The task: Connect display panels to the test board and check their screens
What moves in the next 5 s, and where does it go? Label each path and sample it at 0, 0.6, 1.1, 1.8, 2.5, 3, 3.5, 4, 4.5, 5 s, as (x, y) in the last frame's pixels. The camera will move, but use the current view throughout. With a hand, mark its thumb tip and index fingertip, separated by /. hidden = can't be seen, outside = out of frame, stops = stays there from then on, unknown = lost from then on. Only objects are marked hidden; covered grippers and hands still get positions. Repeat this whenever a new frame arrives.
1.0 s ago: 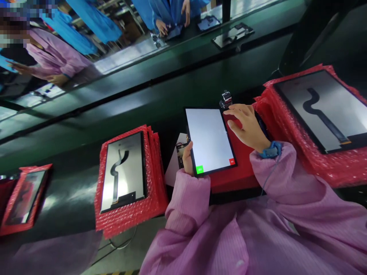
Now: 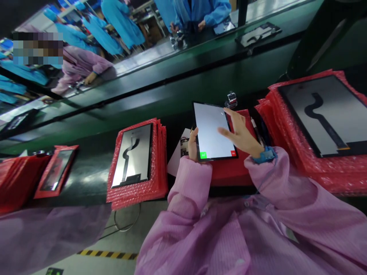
lit touchscreen display panel: (215, 131) (210, 133) (210, 133) (209, 133) (210, 133) (210, 133) (210, 133) (210, 133) (207, 133) (207, 133)
white stylus pen: (256, 129) (256, 129) (256, 129) (256, 129) (250, 125) (247, 123) (226, 127) (235, 127) (239, 147) (246, 125)
left hand: (198, 127)/(208, 125) (194, 131)/(201, 130) (192, 131)/(203, 130) (192, 131)/(201, 130) (194, 130)/(203, 126) (193, 130)/(201, 126) (194, 131)/(200, 127) (192, 129)/(200, 131) (189, 131)/(201, 128) (191, 130)/(198, 132)
right hand: (216, 130)/(220, 111) (231, 135)/(224, 132) (235, 146)/(227, 147) (239, 151)/(230, 153) (250, 123)/(249, 115) (231, 113)/(227, 110) (217, 125)/(213, 121) (227, 123)/(227, 124) (224, 145)/(217, 149) (234, 118)/(232, 119)

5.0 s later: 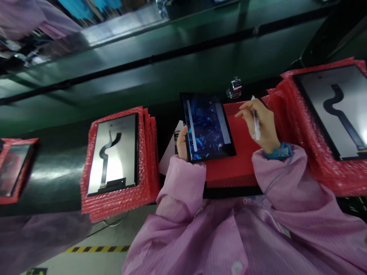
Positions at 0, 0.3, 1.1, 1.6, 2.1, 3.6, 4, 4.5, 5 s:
lit touchscreen display panel: (207, 128) (208, 124) (221, 137) (230, 123) (226, 131) (203, 131) stops
white stylus pen: (256, 120) (250, 120) (274, 116) hidden hidden (252, 116) stops
left hand: (188, 124)/(197, 126) (194, 115)/(205, 118) (233, 119)/(228, 101) (189, 154)/(188, 148) (195, 160)/(197, 149) unknown
right hand: (242, 111)/(240, 112) (243, 112)/(238, 109) (241, 116)/(219, 106) (242, 117)/(223, 108) (234, 119)/(219, 107) (225, 120)/(221, 106) (223, 122)/(217, 108) (225, 122)/(220, 104) (227, 131)/(215, 125)

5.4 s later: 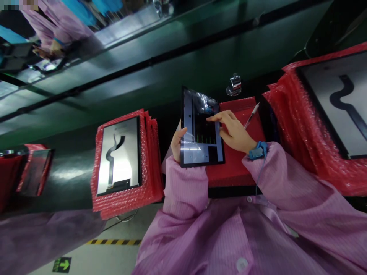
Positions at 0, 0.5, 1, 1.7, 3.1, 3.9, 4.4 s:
lit touchscreen display panel: (202, 128) (202, 129) (202, 129) hidden (233, 125) (205, 133) (204, 131)
white stylus pen: (251, 116) (251, 116) (246, 129) (250, 132) hidden hidden (255, 116)
right hand: (223, 131)/(208, 122) (225, 121)/(220, 105) (242, 114)/(249, 110) (248, 118)/(255, 105) (233, 122)/(219, 105) (234, 109)/(230, 96) (228, 133)/(224, 133)

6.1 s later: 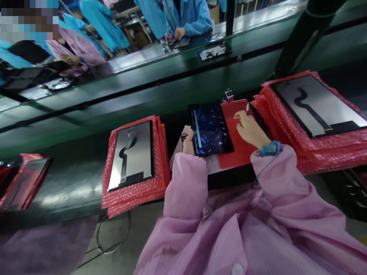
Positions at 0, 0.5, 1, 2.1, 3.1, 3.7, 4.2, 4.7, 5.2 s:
white stylus pen: (248, 110) (248, 110) (248, 110) (248, 110) (241, 106) (242, 107) (241, 110) (222, 101) (223, 109)
right hand: (238, 127)/(233, 120) (225, 129)/(218, 125) (229, 118)/(224, 113) (220, 124)/(211, 117) (239, 111)/(239, 109) (238, 110)/(238, 109) (239, 105)/(235, 104) (228, 105)/(222, 102) (228, 111)/(225, 116)

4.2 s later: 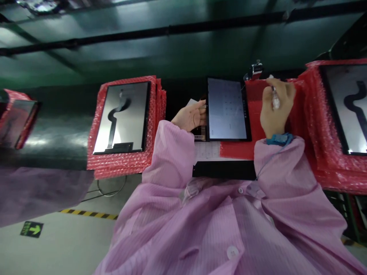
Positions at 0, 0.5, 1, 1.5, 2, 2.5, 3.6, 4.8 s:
white stylus pen: (274, 95) (250, 75) (248, 87) (252, 86) (240, 87) (245, 88) (263, 96) (273, 88)
left hand: (203, 101)/(215, 101) (207, 108)/(209, 99) (208, 109)/(209, 99) (208, 109)/(208, 99) (207, 109)/(209, 99) (208, 109)/(209, 99) (207, 108)/(209, 99) (203, 104)/(214, 99)
right hand: (268, 88)/(263, 85) (252, 85)/(245, 78) (250, 93)/(243, 98) (247, 88)/(242, 88) (229, 87)/(228, 88) (236, 84)/(234, 93) (260, 88)/(250, 103) (264, 100)/(256, 99)

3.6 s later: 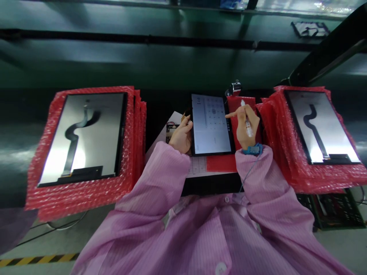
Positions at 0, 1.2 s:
white stylus pen: (246, 119) (253, 107)
right hand: (241, 107)/(232, 118) (244, 115)/(237, 114)

